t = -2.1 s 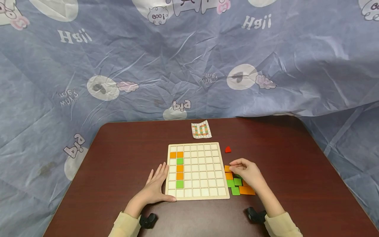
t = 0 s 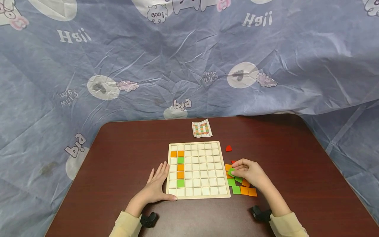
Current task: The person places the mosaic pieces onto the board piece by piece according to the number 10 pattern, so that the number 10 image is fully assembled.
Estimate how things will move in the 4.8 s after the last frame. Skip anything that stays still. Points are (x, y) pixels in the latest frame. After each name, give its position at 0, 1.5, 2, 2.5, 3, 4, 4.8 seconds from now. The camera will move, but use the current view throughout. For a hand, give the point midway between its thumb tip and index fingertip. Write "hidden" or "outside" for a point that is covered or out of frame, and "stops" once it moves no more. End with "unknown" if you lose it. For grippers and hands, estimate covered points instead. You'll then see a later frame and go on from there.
green square tile: (232, 172) (173, 180) (172, 183) stops
right hand: (235, 170) (177, 179) (176, 182) (176, 182) (191, 171) (242, 163) (245, 173)

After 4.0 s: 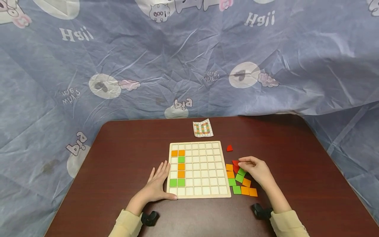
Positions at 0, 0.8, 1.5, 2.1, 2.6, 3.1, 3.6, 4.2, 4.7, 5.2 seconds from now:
green square tile: (242, 172) (243, 173) (243, 175) (242, 174) (226, 166) (200, 171) (189, 178) (187, 184) stops
right hand: (243, 163) (246, 173) (246, 175) (245, 175) (230, 167) (205, 170) (193, 177) (191, 183) (192, 184) (197, 173)

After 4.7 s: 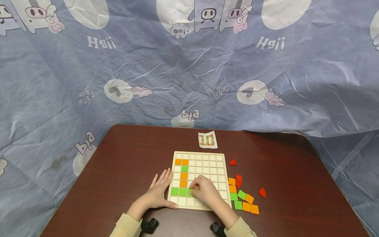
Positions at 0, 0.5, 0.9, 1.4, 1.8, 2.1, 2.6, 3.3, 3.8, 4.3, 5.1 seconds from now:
red quarter-circle tile: (233, 163) (233, 163) (233, 163) (233, 163) (234, 162) (233, 161) (233, 161) (228, 157) (207, 160) (201, 164) (199, 164)
right hand: (195, 192) (201, 182) (222, 164) (237, 159) (235, 160) (235, 160) (235, 162) (230, 159) (212, 159) (205, 162) (203, 162)

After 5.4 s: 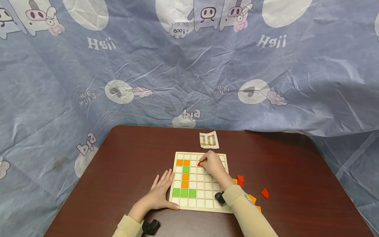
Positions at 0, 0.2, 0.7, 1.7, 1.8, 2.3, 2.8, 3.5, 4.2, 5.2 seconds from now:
orange square tile: (235, 181) (235, 181) (235, 181) (234, 182) (234, 182) (235, 183) (235, 184) (222, 166) (208, 161) (207, 165)
right hand: (204, 163) (205, 163) (220, 158) (237, 182) (236, 183) (237, 185) (237, 185) (225, 166) (213, 159) (212, 164)

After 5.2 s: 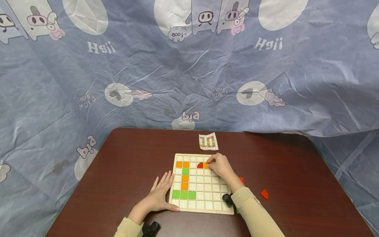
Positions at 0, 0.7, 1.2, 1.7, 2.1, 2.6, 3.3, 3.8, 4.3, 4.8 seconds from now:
red quarter-circle tile: (242, 180) (242, 180) (242, 180) (240, 179) (240, 178) (241, 178) (234, 167) (226, 161) (215, 161) (213, 165)
right hand: (211, 165) (230, 161) (240, 174) (243, 180) (244, 181) (244, 180) (236, 167) (228, 161) (221, 162) (218, 165)

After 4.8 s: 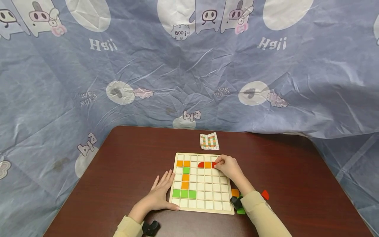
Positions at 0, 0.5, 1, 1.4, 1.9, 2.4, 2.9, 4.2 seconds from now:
orange square tile: (235, 193) (235, 193) (235, 193) (235, 193) (235, 193) (236, 194) (237, 194) (221, 166)
right hand: (219, 165) (219, 165) (220, 163) (234, 167) (237, 188) (238, 197) (239, 197) (224, 166)

